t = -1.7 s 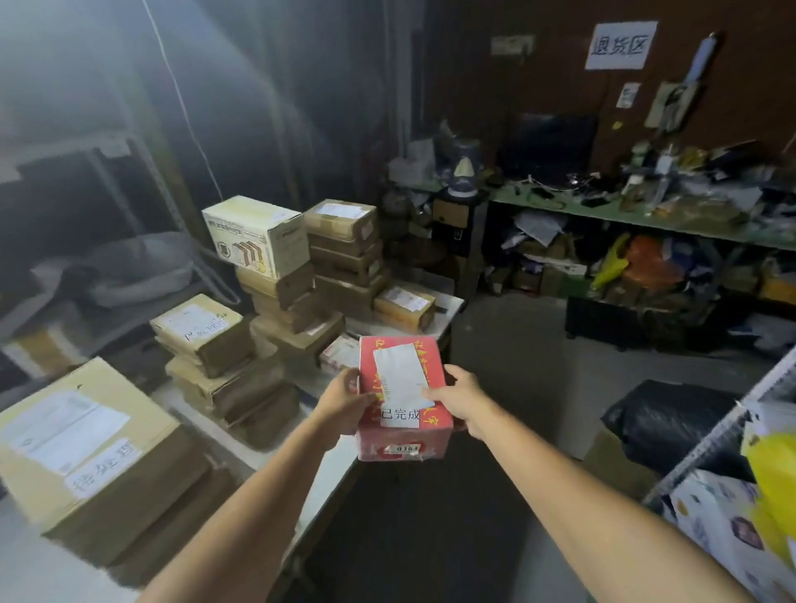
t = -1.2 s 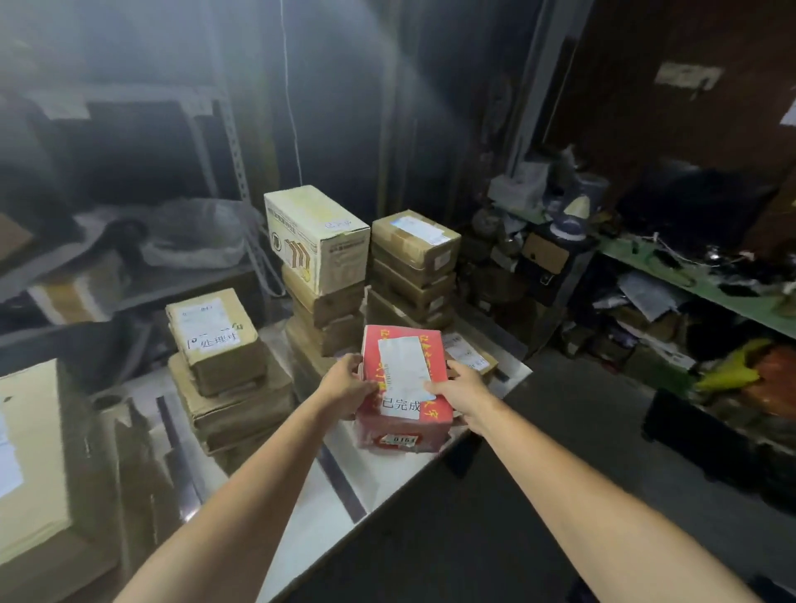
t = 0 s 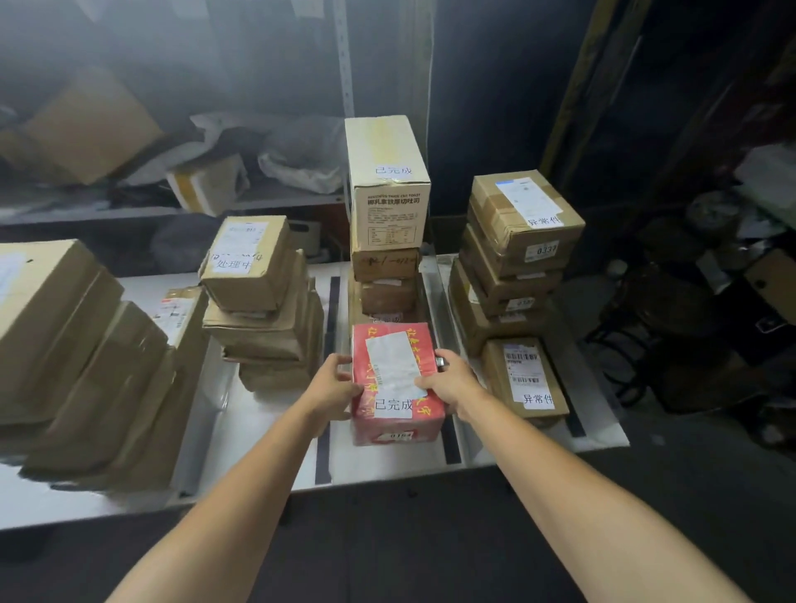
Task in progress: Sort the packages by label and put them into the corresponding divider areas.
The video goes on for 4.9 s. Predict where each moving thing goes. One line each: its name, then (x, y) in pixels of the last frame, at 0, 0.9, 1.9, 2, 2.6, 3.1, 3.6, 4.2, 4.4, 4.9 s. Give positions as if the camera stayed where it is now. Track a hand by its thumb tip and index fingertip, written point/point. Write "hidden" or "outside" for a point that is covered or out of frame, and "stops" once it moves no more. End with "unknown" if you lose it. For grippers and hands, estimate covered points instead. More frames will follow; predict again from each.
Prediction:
red printed box: (394, 380) (398, 378) (334, 394) stops
left hand: (362, 388)/(357, 365) (365, 374)/(351, 353) outside outside outside outside outside outside outside outside
right hand: (417, 384)/(433, 353) (411, 368)/(421, 355) outside outside outside outside outside outside outside outside

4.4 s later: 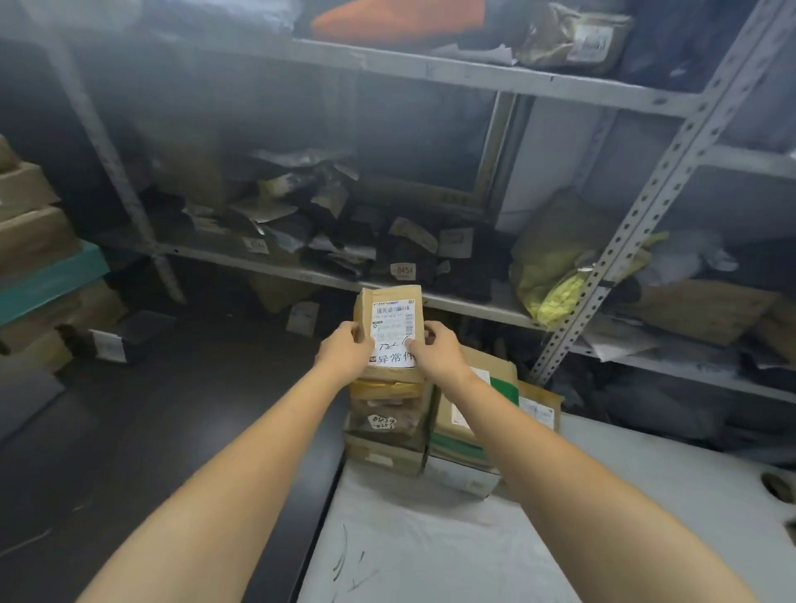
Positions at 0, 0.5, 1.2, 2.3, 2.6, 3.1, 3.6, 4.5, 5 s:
small crumpled parcel with yellow tape: (389, 338) (659, 442) hidden hidden hidden hidden outside outside hidden
left hand: (371, 336)/(360, 325) (640, 431)/(621, 402) unknown
right hand: (408, 340)/(415, 328) (699, 471)/(715, 450) unknown

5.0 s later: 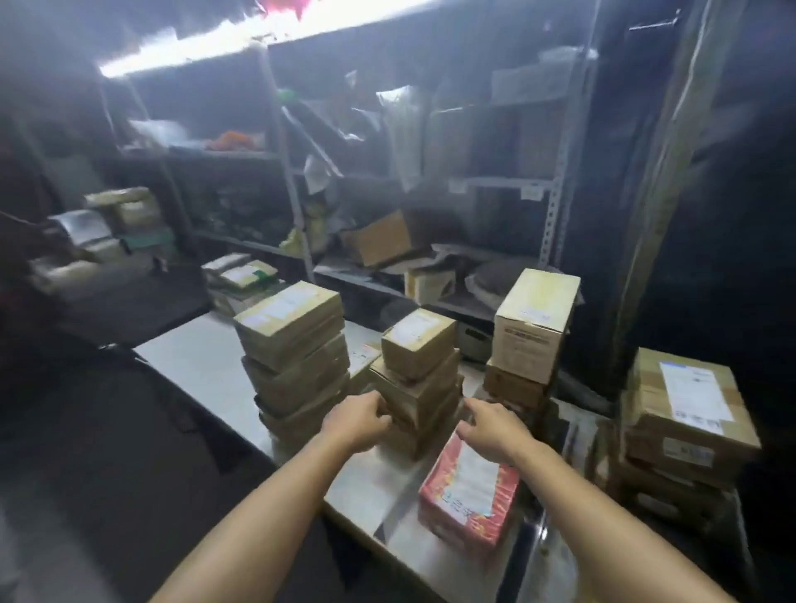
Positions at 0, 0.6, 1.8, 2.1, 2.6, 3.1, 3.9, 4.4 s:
brown box with handwritten numbers: (226, 265) (226, 265) (226, 265) (226, 265) (220, 266) (232, 275) (231, 249) (181, 319)
left hand: (388, 417)/(386, 415) (89, 408)/(95, 403) (106, 297)/(109, 299) (143, 271)/(148, 272) (195, 258)/(198, 258) (219, 261)/(224, 262) (222, 237)/(233, 235) (177, 298)/(199, 296)
right hand: (455, 423)/(459, 413) (149, 403)/(163, 394) (160, 283)/(169, 284) (180, 267)/(188, 269) (211, 256)/(225, 252) (226, 263)/(237, 264) (221, 240)/(230, 241) (163, 310)/(169, 319)

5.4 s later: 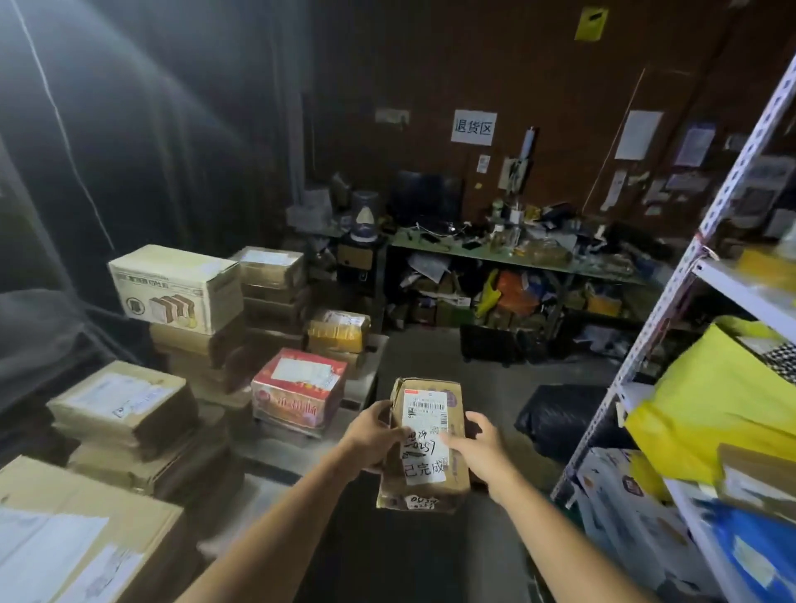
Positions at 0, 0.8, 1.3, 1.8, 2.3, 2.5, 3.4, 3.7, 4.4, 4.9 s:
brown box with handwritten numbers: (424, 444) (357, 321) (296, 349) stops
left hand: (411, 430)/(393, 400) (352, 312)/(334, 306) (292, 343)/(269, 345) (298, 344)/(267, 350) (284, 373)/(261, 387) (282, 453)/(248, 485) unknown
right hand: (437, 436)/(460, 414) (370, 308)/(369, 297) (304, 333)/(297, 320) (308, 335)/(294, 323) (280, 324)/(264, 319) (277, 389)/(254, 392) unknown

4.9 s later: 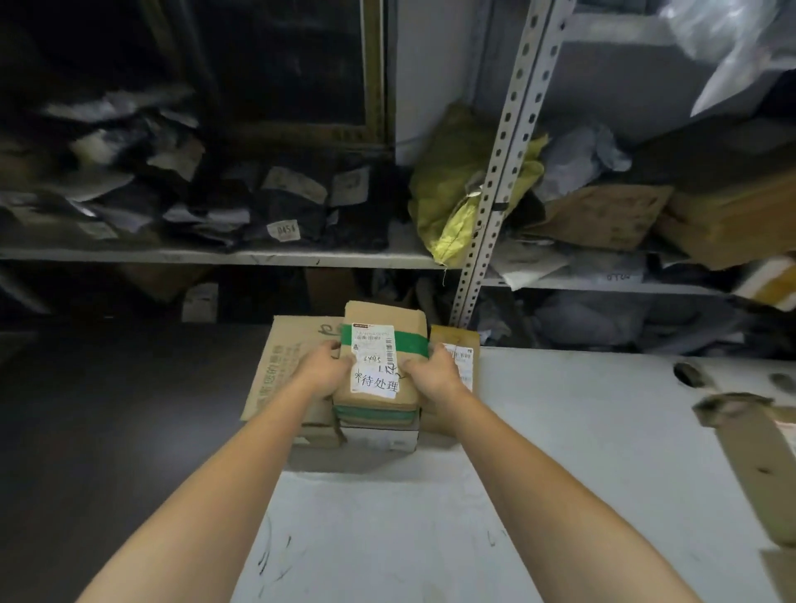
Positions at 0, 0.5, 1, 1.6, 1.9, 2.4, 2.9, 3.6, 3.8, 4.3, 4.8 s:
cardboard box with green tape: (381, 363) (490, 369) outside outside outside outside outside outside outside outside outside
left hand: (353, 357)/(340, 343) (467, 367)/(457, 341) outside unknown
right hand: (398, 366)/(412, 350) (523, 391)/(550, 370) outside unknown

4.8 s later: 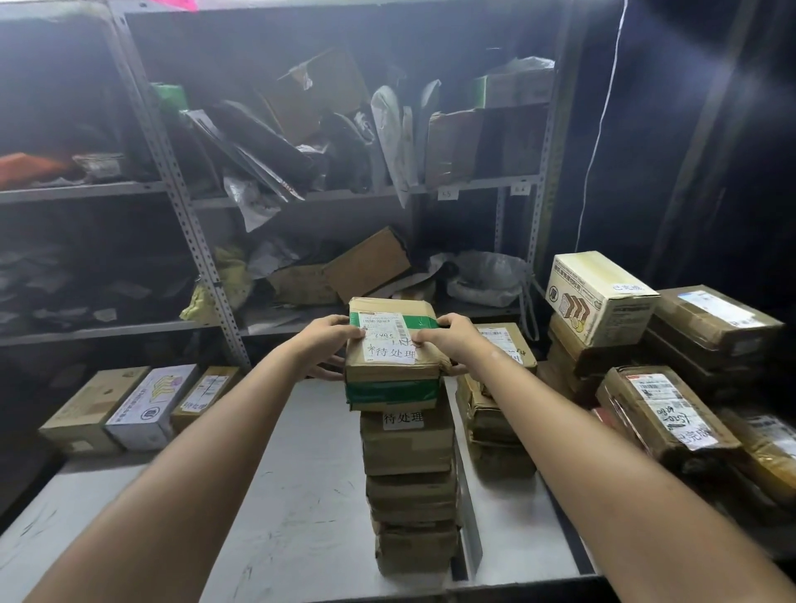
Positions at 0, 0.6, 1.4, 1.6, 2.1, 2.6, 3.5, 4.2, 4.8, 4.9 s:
small oblong brown box with white label: (205, 397) (205, 397) (205, 397) (205, 397) (208, 397) (223, 409) (263, 413) (327, 438) (359, 440) (362, 436)
left hand: (365, 330)/(356, 323) (224, 362)/(213, 355) outside (31, 430)/(31, 427) (174, 380)/(177, 378) (196, 384)/(202, 379) (220, 395)/(228, 380) (279, 419)/(288, 401) (321, 421)/(324, 405) (324, 420)/(327, 404)
right hand: (412, 336)/(435, 322) (296, 318)/(310, 299) (121, 406)/(143, 400) (141, 398)/(164, 390) (194, 383)/(210, 383) (213, 387)/(229, 385) (243, 393)/(259, 388) (307, 419)/(324, 411) (350, 422)/(364, 415) (353, 421)/(366, 413)

